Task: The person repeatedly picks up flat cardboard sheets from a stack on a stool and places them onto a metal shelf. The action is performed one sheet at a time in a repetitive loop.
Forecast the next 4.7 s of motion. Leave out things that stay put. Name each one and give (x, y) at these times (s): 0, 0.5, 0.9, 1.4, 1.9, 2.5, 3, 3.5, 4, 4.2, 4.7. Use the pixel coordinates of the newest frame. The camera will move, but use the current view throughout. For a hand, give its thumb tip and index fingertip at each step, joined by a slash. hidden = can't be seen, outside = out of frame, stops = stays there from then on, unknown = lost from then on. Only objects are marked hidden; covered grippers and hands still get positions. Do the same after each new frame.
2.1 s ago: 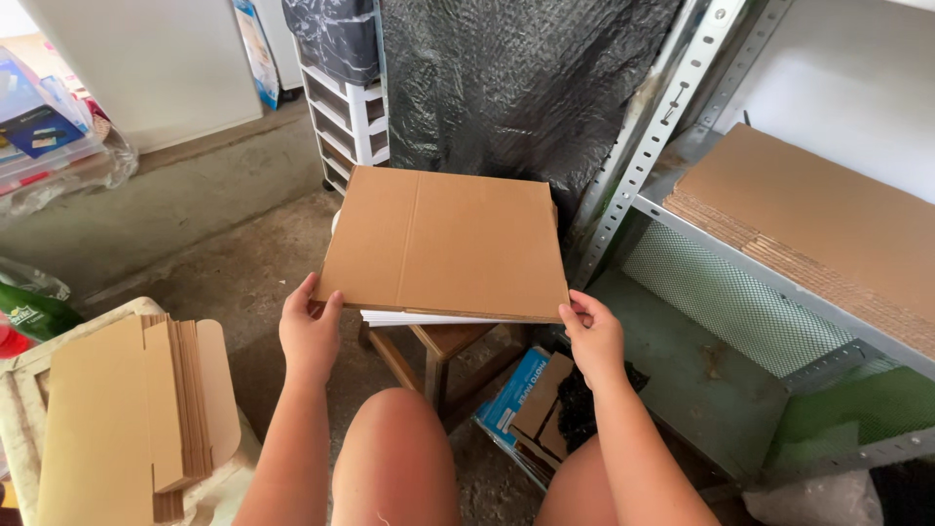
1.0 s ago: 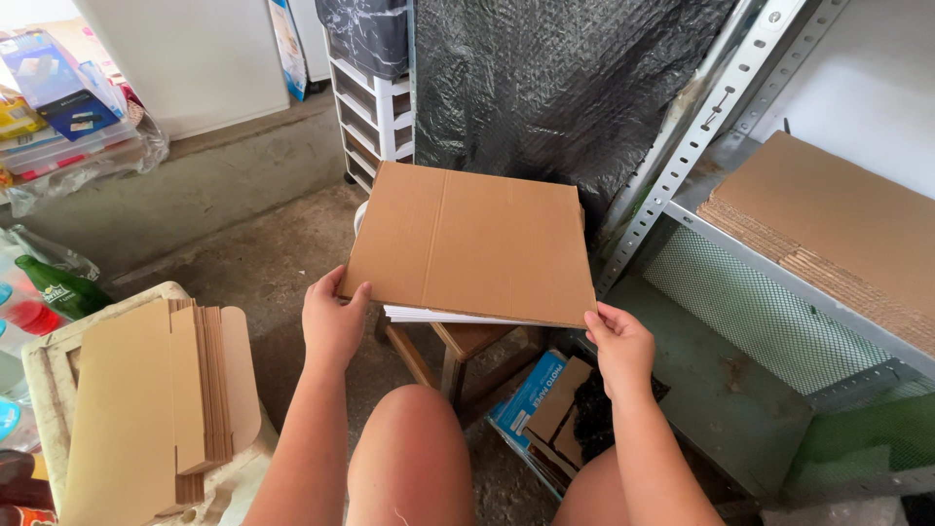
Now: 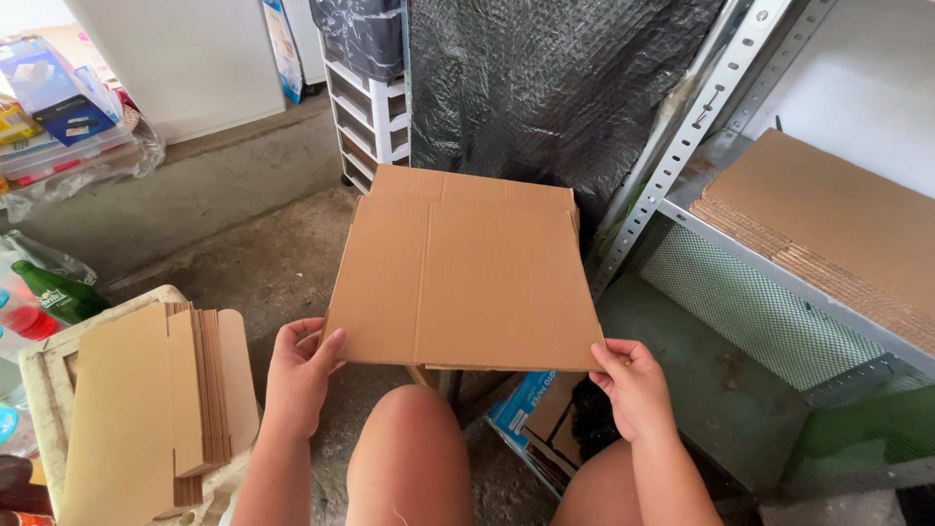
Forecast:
flat brown cardboard sheet: (466, 279) (468, 294) (468, 295) (467, 295) (493, 311) (734, 371) (874, 308) (894, 223) (883, 197) (868, 197) (849, 209)
left hand: (337, 334)/(322, 326) (339, 340)/(317, 314) (351, 345)/(329, 314) (350, 343)/(328, 314) (366, 353)/(340, 336) (571, 402)/(550, 333) (704, 335)/(668, 243) (744, 224)/(731, 179) (753, 194)/(747, 157) (746, 194)/(739, 161) (727, 203)/(724, 173)
right hand: (598, 347)/(605, 346) (603, 360)/(619, 337) (595, 368)/(614, 331) (592, 367)/(604, 340) (643, 408)/(648, 375) outside outside outside outside outside outside

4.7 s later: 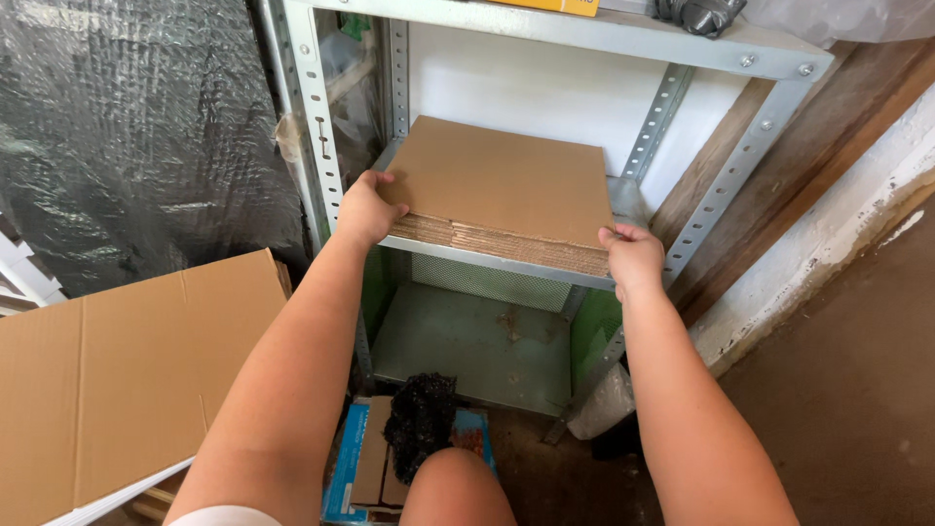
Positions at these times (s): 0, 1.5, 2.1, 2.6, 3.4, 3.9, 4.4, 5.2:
left hand: (404, 211)/(391, 185) (407, 216)/(394, 198) (369, 265)/(359, 233) outside outside outside outside outside
right hand: (595, 230)/(608, 227) (601, 240)/(610, 235) (585, 236)/(597, 218) (442, 313)/(444, 300) (305, 392)/(329, 364) (306, 390)/(323, 366) (306, 391)/(323, 365) (313, 390)/(329, 360)

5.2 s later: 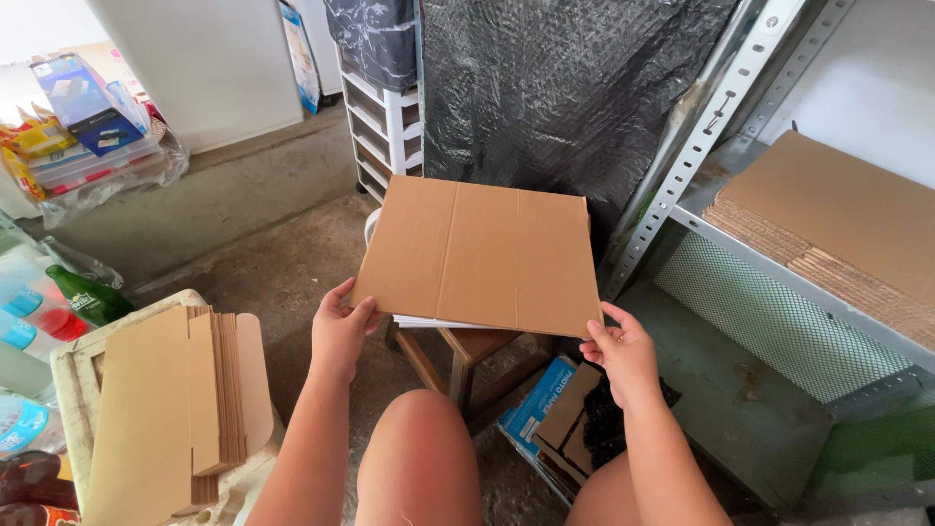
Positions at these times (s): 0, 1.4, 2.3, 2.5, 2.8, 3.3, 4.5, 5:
flat brown cardboard sheet: (481, 253) (491, 303) (562, 334) (618, 354) (725, 381) (910, 364) outside outside
left hand: (370, 300)/(352, 281) (360, 342)/(350, 322) (402, 353)/(398, 331) (442, 360)/(439, 336) (516, 368)/(513, 334) (666, 359)/(635, 281) (758, 206)/(745, 168) (755, 198)/(748, 166)
right hand: (592, 321)/(606, 305) (616, 389)/(625, 359) (726, 472)/(733, 426) (804, 523)/(811, 465) outside outside outside outside

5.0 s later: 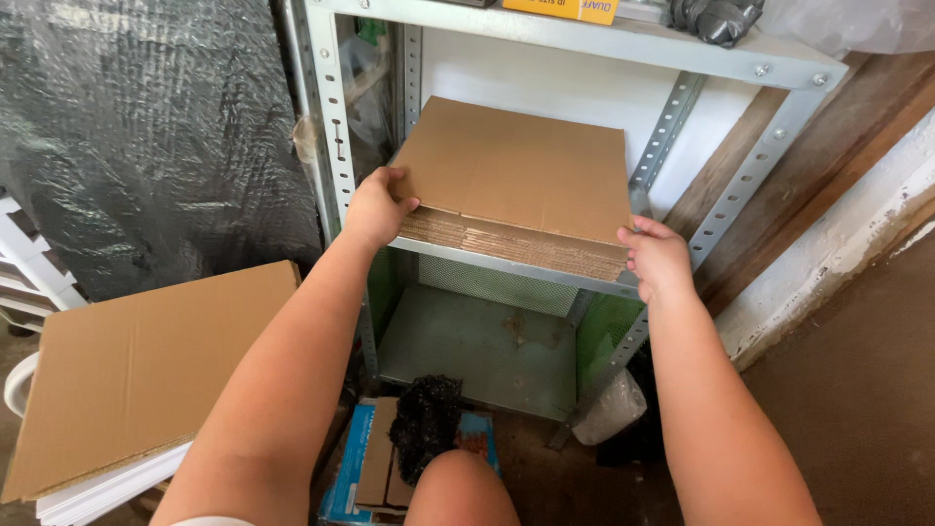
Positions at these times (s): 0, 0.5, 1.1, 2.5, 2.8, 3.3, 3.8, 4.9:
flat brown cardboard sheet: (520, 167) (513, 185) stops
left hand: (414, 203)/(398, 176) (420, 215)/(402, 194) (415, 217)/(405, 198) (417, 216)/(403, 197) (421, 222)/(405, 201) (409, 335)/(402, 291) (187, 490)/(182, 471) (81, 490)/(53, 456)
right hand: (616, 229)/(636, 220) (610, 238)/(627, 230) (608, 243)/(624, 238) (610, 248)/(614, 237) (612, 246)/(613, 239) (599, 254)/(603, 235) (433, 314)/(431, 299) (297, 405)/(306, 363)

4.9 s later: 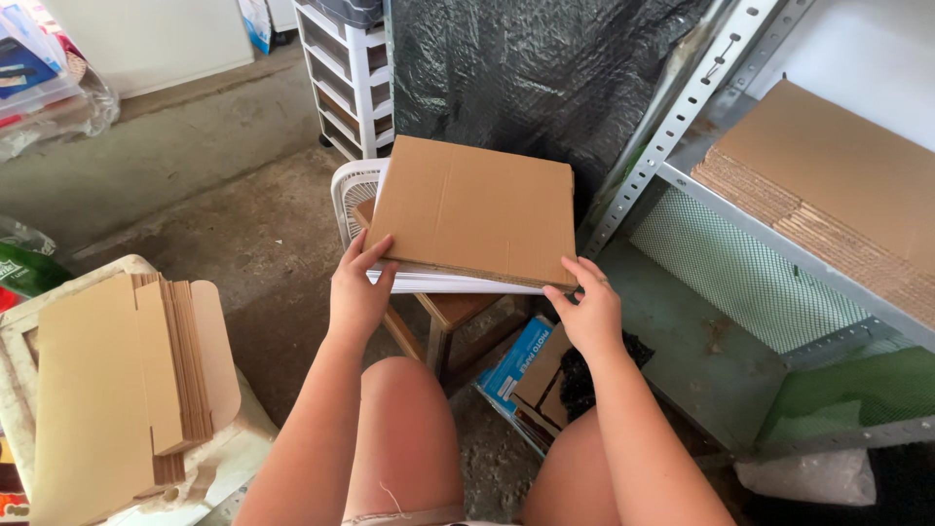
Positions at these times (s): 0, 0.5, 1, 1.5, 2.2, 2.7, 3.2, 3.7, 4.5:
smaller flat brown cardboard sheet: (475, 209) (475, 209) (475, 209) (475, 209) (475, 208) (480, 215) (482, 244) stops
left hand: (395, 269)/(390, 238) (395, 266)/(387, 238) (397, 267)/(389, 238) (394, 266)/(390, 237) (390, 264)/(389, 239) (390, 274)/(391, 251) (382, 308)/(387, 285) (388, 302)/(367, 268) (390, 305)/(368, 271)
right hand: (547, 289)/(565, 260) (550, 289)/(563, 263) (550, 288)/(563, 262) (550, 289)/(562, 264) (550, 289)/(563, 264) (555, 294)/(569, 268) (583, 324)/(585, 302) (590, 325)/(606, 296) (586, 327)/(591, 301)

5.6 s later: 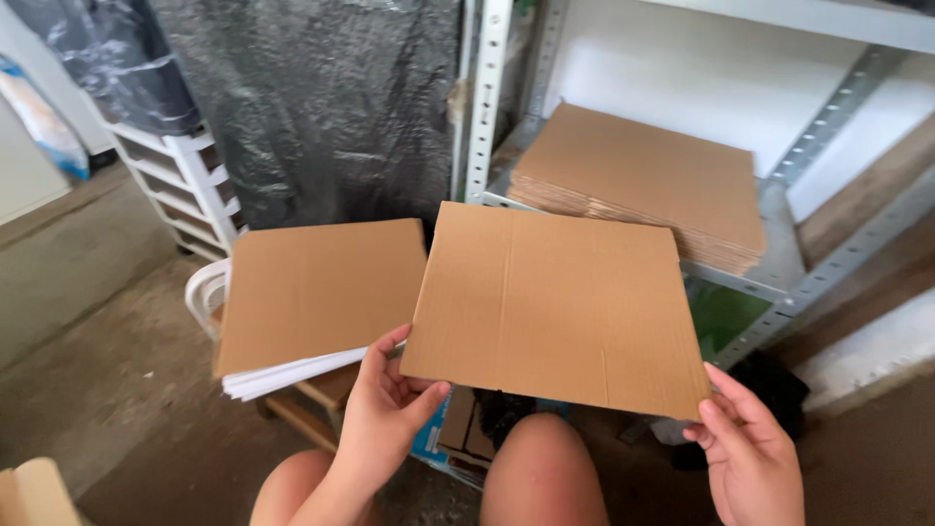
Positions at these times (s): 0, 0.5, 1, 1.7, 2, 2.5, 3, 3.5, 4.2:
smaller flat brown cardboard sheet: (555, 302) (649, 228) (654, 174) (652, 159) (643, 163) (638, 164) (635, 164) (641, 165) (645, 169)
left hand: (443, 387)/(412, 332) (520, 277)/(488, 226) (549, 207)/(522, 169) (561, 181)/(553, 167) (557, 184)/(550, 171) (554, 186)/(549, 177) (550, 184)/(547, 182) (538, 193)/(553, 177) (517, 251)/(514, 190)
right hand: (708, 407)/(710, 367) (797, 346)/(805, 315) (769, 257)/(781, 240) (736, 223)/(756, 211) (725, 224)/(743, 213) (719, 229)/(735, 221) (718, 234)/(733, 226) (717, 233)/(732, 224) (713, 229)/(747, 212)

